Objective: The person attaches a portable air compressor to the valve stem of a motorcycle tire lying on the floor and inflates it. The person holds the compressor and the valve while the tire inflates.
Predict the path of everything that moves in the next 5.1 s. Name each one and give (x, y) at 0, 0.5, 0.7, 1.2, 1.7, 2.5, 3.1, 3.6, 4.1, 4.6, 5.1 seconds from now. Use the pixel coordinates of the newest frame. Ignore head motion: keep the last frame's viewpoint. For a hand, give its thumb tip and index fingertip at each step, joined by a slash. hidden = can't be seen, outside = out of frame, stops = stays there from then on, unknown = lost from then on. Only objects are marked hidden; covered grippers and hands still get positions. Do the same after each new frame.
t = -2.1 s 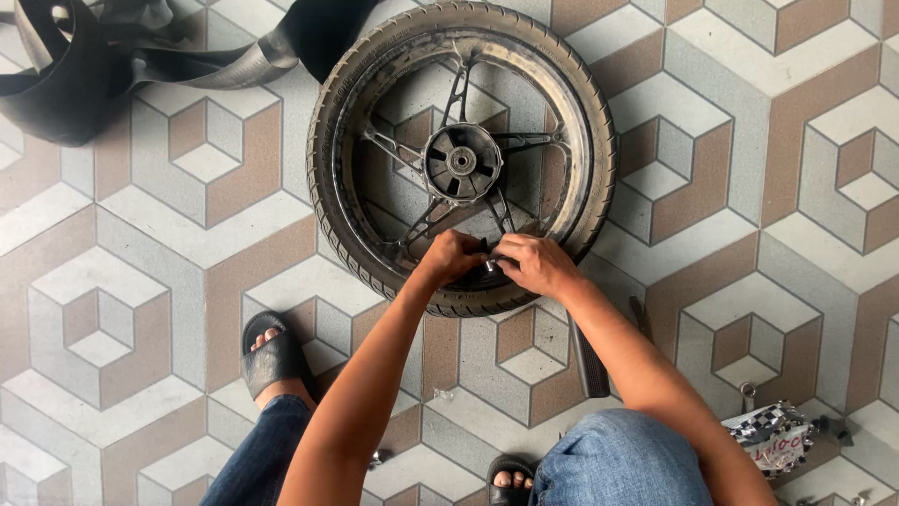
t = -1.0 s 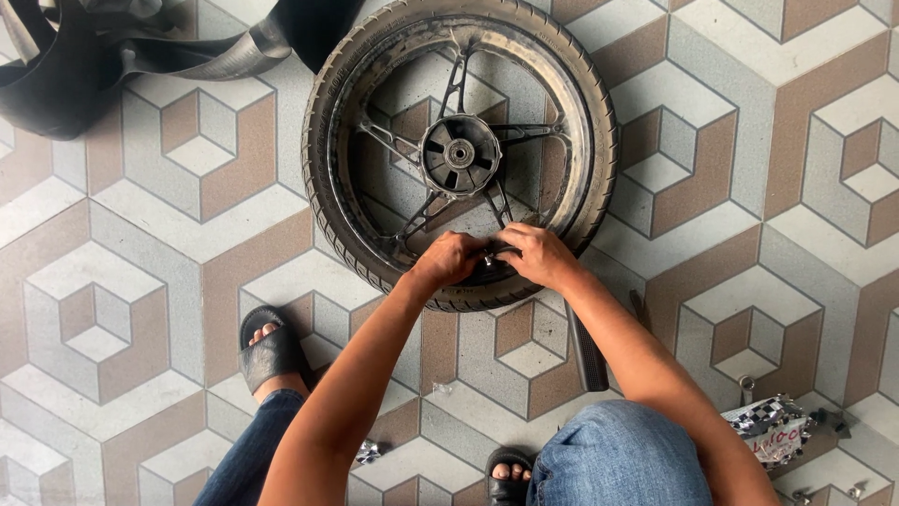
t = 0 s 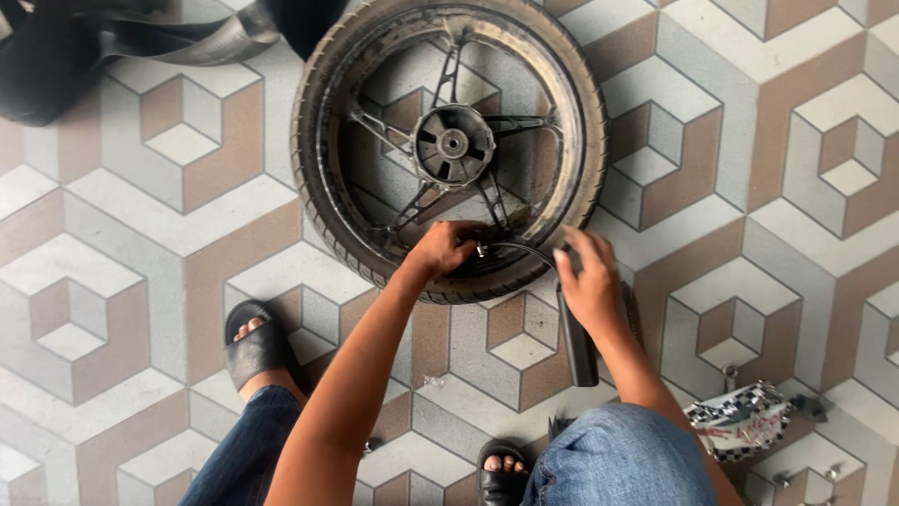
black portable air compressor: (579, 342) (575, 335) (577, 338) (570, 347) (572, 353) (572, 354) (564, 347) (568, 342) (569, 341) (573, 322) (572, 289)
left hand: (476, 246)/(481, 235) (473, 248)/(477, 228) (474, 251)/(477, 231) (474, 250)/(478, 233) (477, 253)/(482, 237) (475, 252)/(480, 235) (469, 251)/(477, 229) (468, 250)/(476, 226) (467, 250)/(473, 233) (469, 244)/(472, 224) (488, 213)/(498, 196)
right hand: (553, 254)/(564, 228) (552, 324)/(584, 277) (553, 332)/(582, 282) (550, 329)/(566, 286) (555, 337)/(574, 300) (555, 330)/(571, 300) (551, 331)/(566, 289) (548, 316)/(578, 285) (550, 315)/(581, 286) (542, 319)/(594, 284) (570, 311)/(605, 279)

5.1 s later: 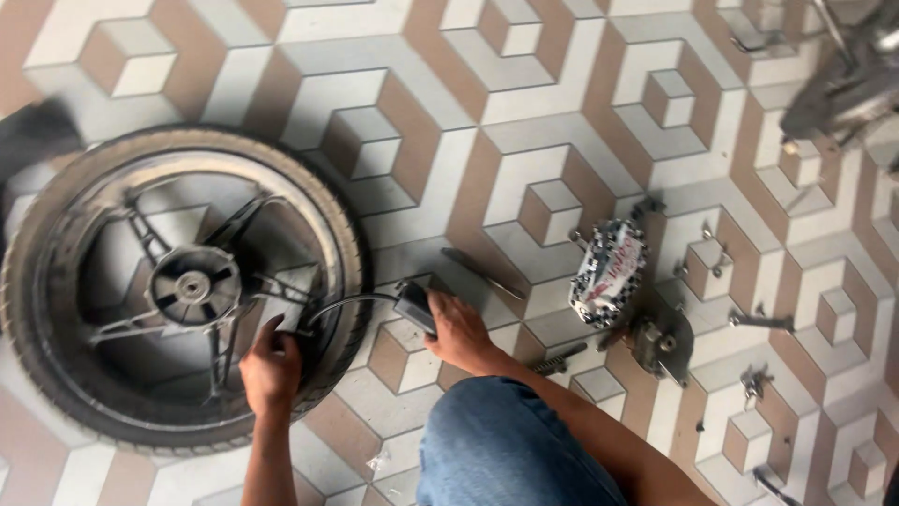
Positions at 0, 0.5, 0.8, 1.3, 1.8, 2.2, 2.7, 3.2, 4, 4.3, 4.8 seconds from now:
checkered Veloce plastic bag: (608, 273) (608, 273) (593, 258) (461, 176) outside stops
small black rubber hub damper: (653, 205) (653, 205) (653, 205) (653, 205) (653, 205) (653, 205) (653, 205) (584, 228) (557, 215) (566, 221) (474, 197)
small black rubber hub damper: (639, 212) (639, 212) (639, 212) (639, 212) (639, 212) (639, 212) (639, 212) (576, 232) hidden hidden hidden
left hand: (286, 341)/(282, 319) (260, 351)/(254, 325) (265, 351)/(257, 324) (277, 338)/(265, 313) (255, 345)/(241, 321) (194, 364)/(173, 344) (158, 414)/(145, 392) (181, 389)/(168, 366) (203, 383)/(192, 362) (217, 381)/(195, 363) (221, 366)/(210, 354)
right hand: (430, 336)/(429, 289) (514, 293)/(532, 271) (591, 275)/(605, 241) (484, 176)/(478, 175) (410, 332)/(422, 278) (418, 352)/(410, 327) (594, 243)/(599, 221) (579, 238)/(588, 226) (544, 214)/(548, 214) (565, 208)/(578, 211) (466, 204)/(472, 184)

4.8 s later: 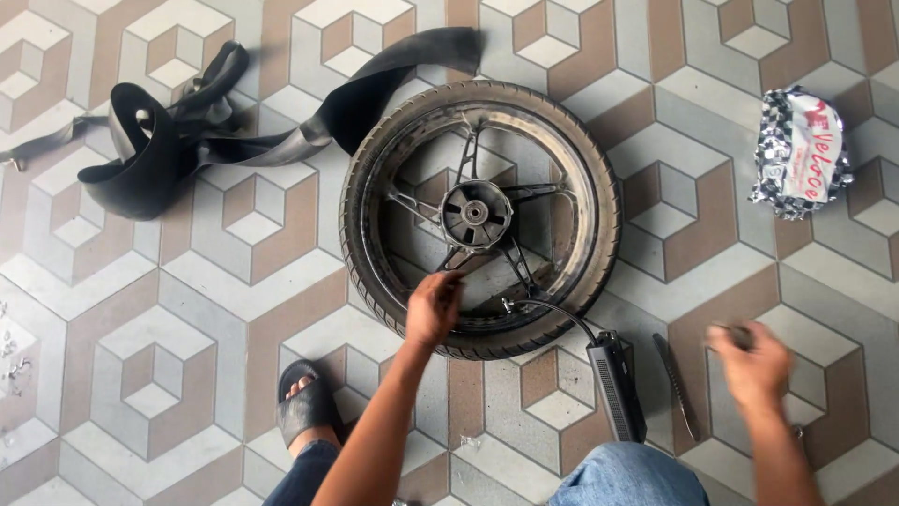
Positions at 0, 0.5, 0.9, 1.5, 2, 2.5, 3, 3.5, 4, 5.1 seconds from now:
small black rubber hub damper: (737, 336) (528, 296) (530, 252) (510, 147) (481, 140) (488, 150) (487, 152) (487, 155) (483, 159) (501, 162)
small black rubber hub damper: hidden (484, 308) (443, 276) (414, 237) (416, 222) (454, 166) stops
left hand: (460, 286)/(462, 274) (515, 314)/(510, 296) (465, 275)/(464, 264) (437, 236)/(432, 232) (435, 223)/(433, 219) (470, 165)/(465, 160) (467, 157)/(466, 154) (468, 163)/(463, 163) (456, 167)/(455, 166) (473, 172)/(461, 166)
right hand: (715, 335)/(735, 326) (504, 303)/(508, 298) (527, 255)/(517, 240) (500, 155)/(499, 133) (490, 152)/(478, 128) (498, 146)/(481, 134) (492, 164)/(484, 139) (490, 166)/(487, 149) (491, 166)/(484, 157) (492, 167)/(511, 159)

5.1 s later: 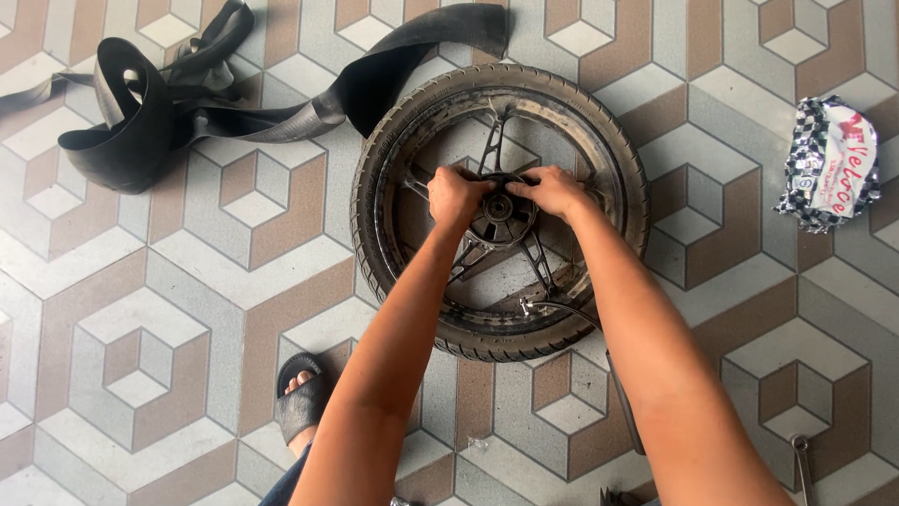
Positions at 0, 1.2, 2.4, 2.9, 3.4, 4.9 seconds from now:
round metal drum brake panel: hidden hidden outside outside (758, 407) (744, 395)
small black rubber hub damper: (515, 181) (519, 200) hidden hidden hidden hidden
small black rubber hub damper: (475, 179) (481, 197) hidden hidden hidden hidden
right hand: (507, 186)/(524, 179) (511, 205)/(516, 191) outside outside (696, 409)/(760, 367) (608, 437)/(633, 422)

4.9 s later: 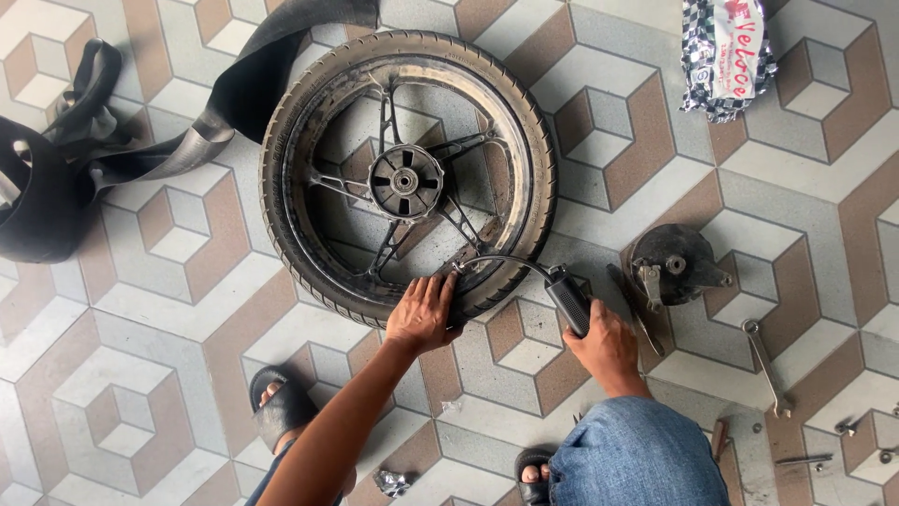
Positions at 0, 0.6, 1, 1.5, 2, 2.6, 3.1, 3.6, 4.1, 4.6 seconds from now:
left hand: (461, 330)/(454, 272) (458, 330)/(453, 273) (468, 328)/(447, 258) (469, 331)/(454, 260) (472, 330)/(454, 261) (472, 328)/(452, 260) (474, 328)/(453, 259) (473, 324)/(451, 254) (447, 284)/(436, 255) (213, 182)/(215, 164)
right hand: (572, 330)/(592, 311) (582, 328)/(602, 301) (585, 332)/(603, 301) (585, 332)/(604, 299) (580, 331)/(597, 301) (576, 330)/(591, 301) (578, 334)/(597, 296) (568, 334)/(588, 290) (574, 326)/(583, 291) (574, 333)/(584, 298)

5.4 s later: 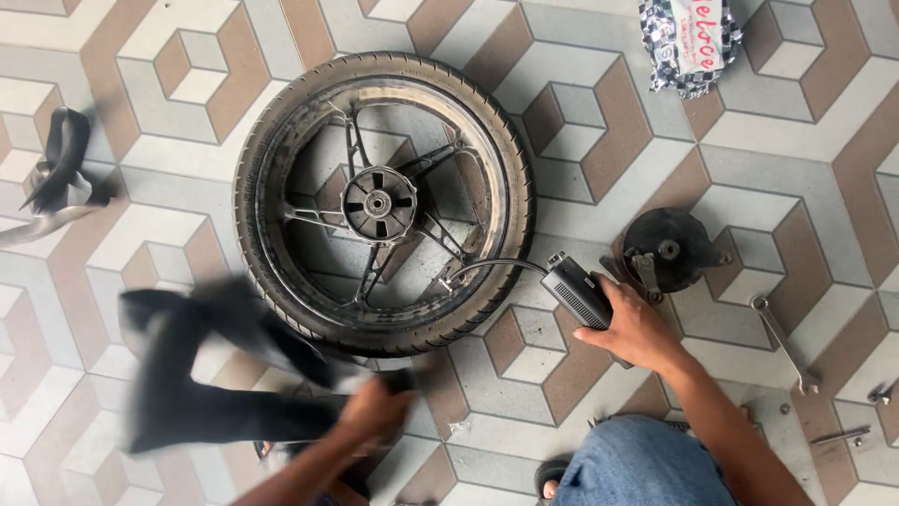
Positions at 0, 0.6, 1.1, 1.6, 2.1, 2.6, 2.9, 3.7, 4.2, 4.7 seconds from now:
black portable air compressor: (583, 298) (578, 272) (578, 292) (575, 297) (574, 295) (570, 297) (570, 300) (568, 303) (573, 306) (575, 310)
long black cut inner tube: (267, 387) (466, 395) (479, 362) stops
left hand: (402, 402)/(382, 412) (555, 346)/(523, 309) (574, 383)/(590, 360) (531, 380)/(535, 358) (456, 351)/(440, 285) (459, 351)/(440, 283) (455, 351)/(439, 283) (452, 348)/(434, 284) (449, 346)/(432, 281) (451, 343)/(428, 279)
right hand: (582, 336)/(595, 277) (585, 310)/(604, 251) (578, 328)/(600, 270) (574, 328)/(592, 277) (567, 324)/(589, 281) (568, 324)/(583, 273) (570, 330)/(588, 279) (573, 338)/(592, 289) (581, 350)/(607, 302) (600, 392)/(640, 336)

